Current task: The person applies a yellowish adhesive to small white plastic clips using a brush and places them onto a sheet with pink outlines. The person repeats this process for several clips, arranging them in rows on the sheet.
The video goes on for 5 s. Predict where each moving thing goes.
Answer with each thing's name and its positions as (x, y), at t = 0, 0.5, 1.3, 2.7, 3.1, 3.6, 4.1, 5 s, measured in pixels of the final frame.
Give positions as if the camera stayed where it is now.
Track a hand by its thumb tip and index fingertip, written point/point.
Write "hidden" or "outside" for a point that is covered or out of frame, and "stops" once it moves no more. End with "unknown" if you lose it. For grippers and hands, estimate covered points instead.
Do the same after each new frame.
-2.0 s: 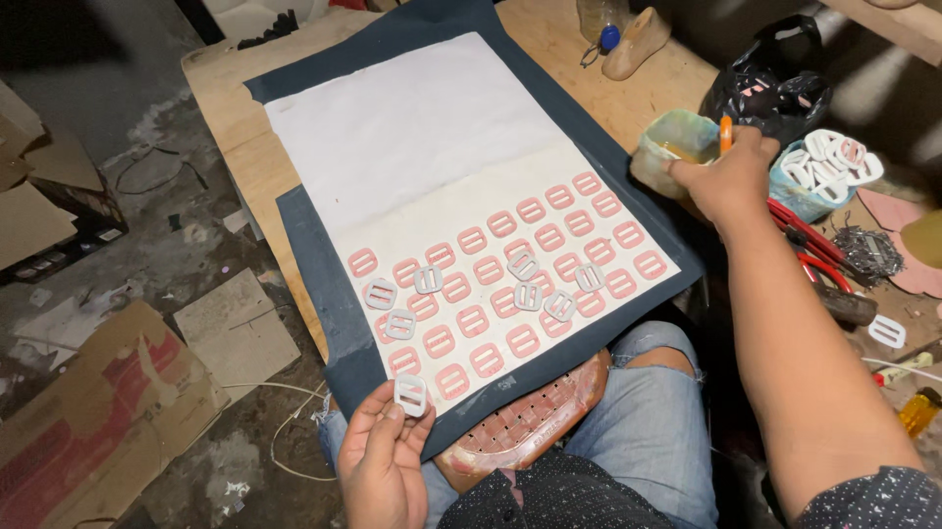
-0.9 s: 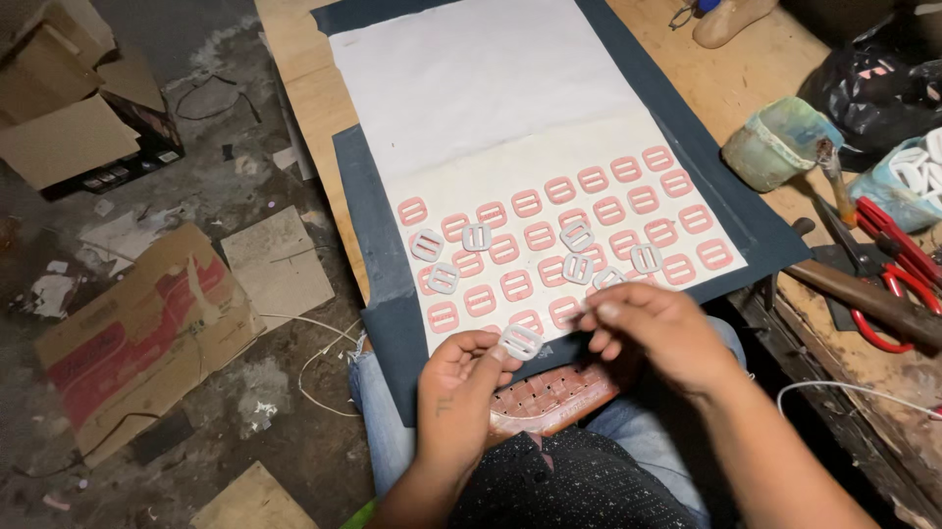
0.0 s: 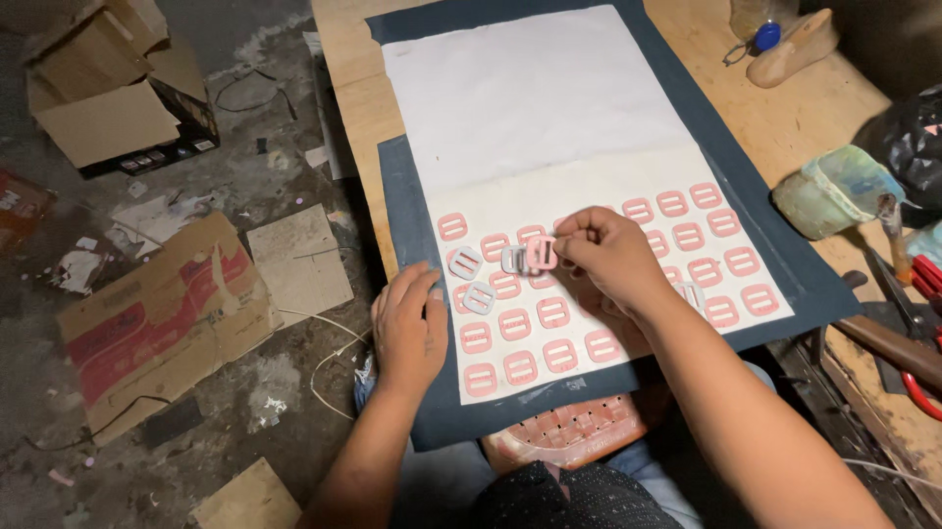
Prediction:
white and pink plastic clip: (540, 254) (488, 207) (492, 216) stops
white and pink plastic clip: (464, 263) (464, 263) (464, 263) (464, 263) (464, 263) (462, 266) (521, 202) (526, 209)
left hand: (434, 294)/(431, 272) (452, 234)/(451, 219) (448, 218)/(456, 205) (468, 237)/(471, 210) (480, 233)/(475, 214) (484, 229)/(473, 214) (466, 214)/(463, 215) (485, 232)/(495, 219)
right hand: (561, 243)/(560, 237) (507, 198)/(496, 197) (501, 206)/(505, 207) (497, 214)/(507, 213) (498, 210)/(513, 209) (475, 280)/(487, 267) (546, 222)/(544, 213) (540, 206)/(542, 208)

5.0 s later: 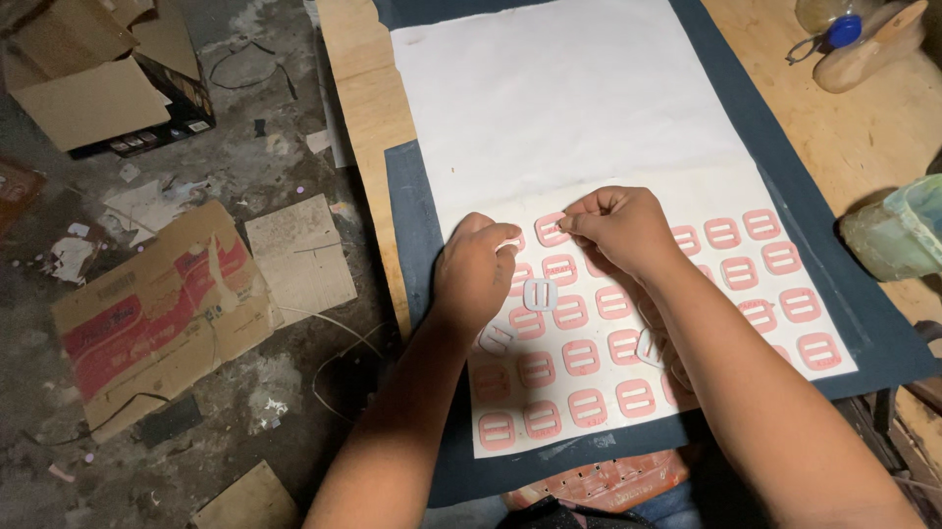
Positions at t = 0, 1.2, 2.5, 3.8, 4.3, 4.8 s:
white and pink plastic clip: (540, 294) (540, 294) (609, 205) (584, 224) stops
left hand: (504, 250)/(515, 235) (505, 251)/(526, 222) (547, 235)/(536, 233) (541, 240)/(563, 223) (537, 244)/(567, 221) (545, 237)/(568, 219)
right hand: (566, 222)/(568, 224) (560, 225)/(566, 225) (624, 214)/(625, 203) (597, 217)/(595, 212) (599, 219)/(599, 219) (540, 312)/(538, 309)

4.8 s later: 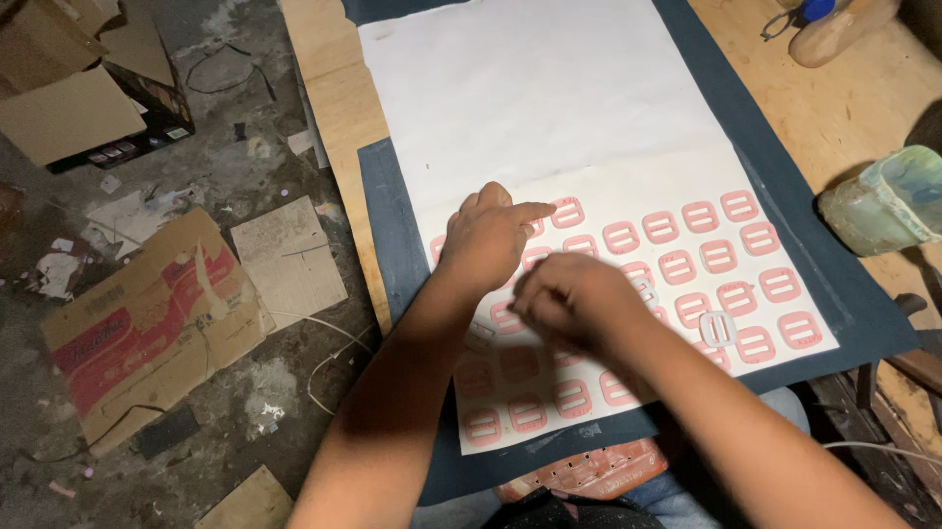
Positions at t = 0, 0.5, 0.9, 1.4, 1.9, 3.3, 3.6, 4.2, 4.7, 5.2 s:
white and pink plastic clip: (481, 332) (498, 344) (645, 212) (615, 186) (596, 204) stops
white and pink plastic clip: (643, 289) (643, 289) (643, 289) (643, 289) (643, 289) (643, 289) (643, 289) (637, 298) (637, 266) (649, 225)
left hand: (528, 228)/(550, 208) (527, 230)/(545, 211) (529, 241)/(552, 215) (557, 236)/(563, 207) (550, 238)/(567, 209) (549, 238)/(568, 208) (549, 236)/(569, 211) (572, 246)/(570, 210) (563, 251)/(550, 198) (537, 238)/(546, 203)
right hand: (524, 304)/(523, 301) (505, 349)/(509, 336) (650, 227)/(650, 187) (624, 184)/(623, 179) (614, 195)/(622, 187) (609, 198)/(622, 195) (608, 199)/(615, 199) (622, 299)/(649, 284) (618, 285)/(641, 264) (633, 249)/(648, 224)

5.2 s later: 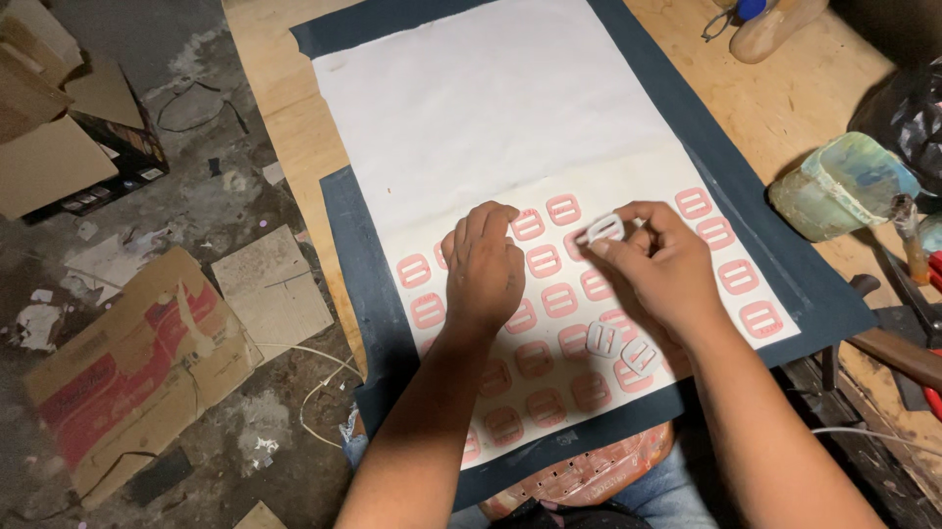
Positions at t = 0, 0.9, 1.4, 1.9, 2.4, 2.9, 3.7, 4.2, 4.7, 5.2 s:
white and pink plastic clip: (603, 229) (617, 174) (613, 177) (601, 193) (599, 195) (599, 196) hidden hidden hidden hidden
left hand: (507, 248)/(512, 214) (534, 251)/(526, 226) stops
right hand: (601, 250)/(613, 225) (626, 176)/(628, 169) (629, 171)/(628, 171) (617, 190)/(630, 169) (612, 193)/(631, 177) (612, 194)/(630, 178) (572, 210)/(570, 189) (568, 213)/(585, 211) (576, 187)/(575, 185) (574, 195)/(581, 166)

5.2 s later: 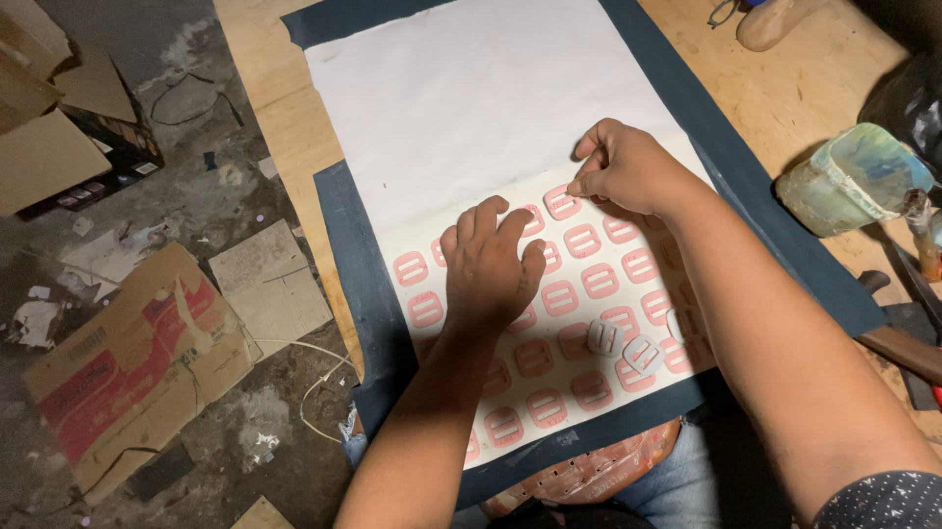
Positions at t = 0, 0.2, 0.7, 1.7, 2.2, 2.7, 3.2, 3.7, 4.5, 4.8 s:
white and pink plastic clip: (603, 336) (603, 336) (603, 336) (603, 336) (603, 336) (603, 336) (603, 336) (592, 324) (631, 176) (629, 176)
right hand: (575, 189)/(583, 158) (574, 191)/(582, 161) (576, 190)/(584, 163) (573, 190)/(584, 167) (583, 164)/(591, 163) (576, 201)/(575, 187) (586, 270)/(586, 240) (595, 345)/(599, 330) (642, 169)/(660, 151) (641, 172)/(659, 155)

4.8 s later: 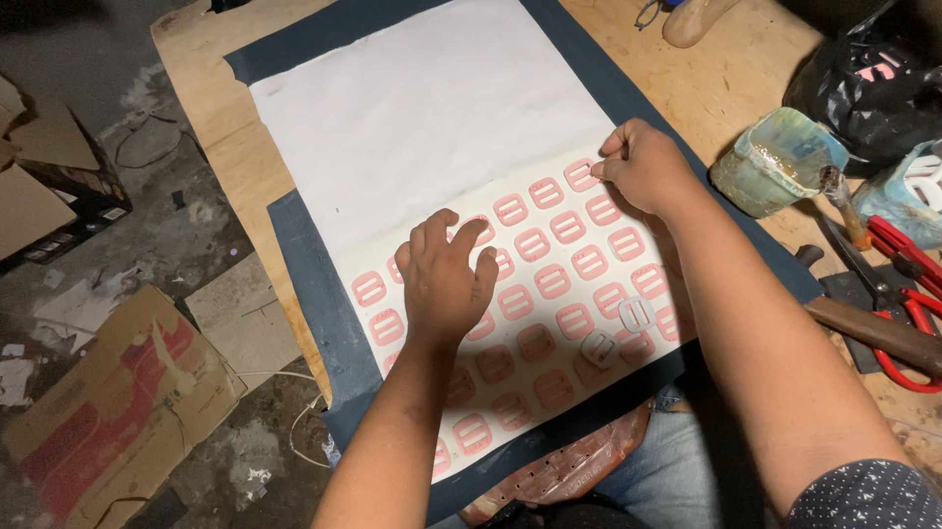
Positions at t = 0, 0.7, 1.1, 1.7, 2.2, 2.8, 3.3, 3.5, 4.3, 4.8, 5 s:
white and pink plastic clip: (598, 347) (598, 347) (598, 347) (599, 296) (600, 255) (615, 158) stops
right hand: (592, 169)/(607, 152) (593, 172)/(612, 155) (590, 172)/(594, 167) (585, 340)/(602, 321) (620, 249)/(622, 244) (627, 145)/(653, 129) (628, 150)/(654, 135) (629, 150)/(655, 134) (622, 155)/(660, 143) (711, 195)/(702, 183) (734, 276)/(731, 255)

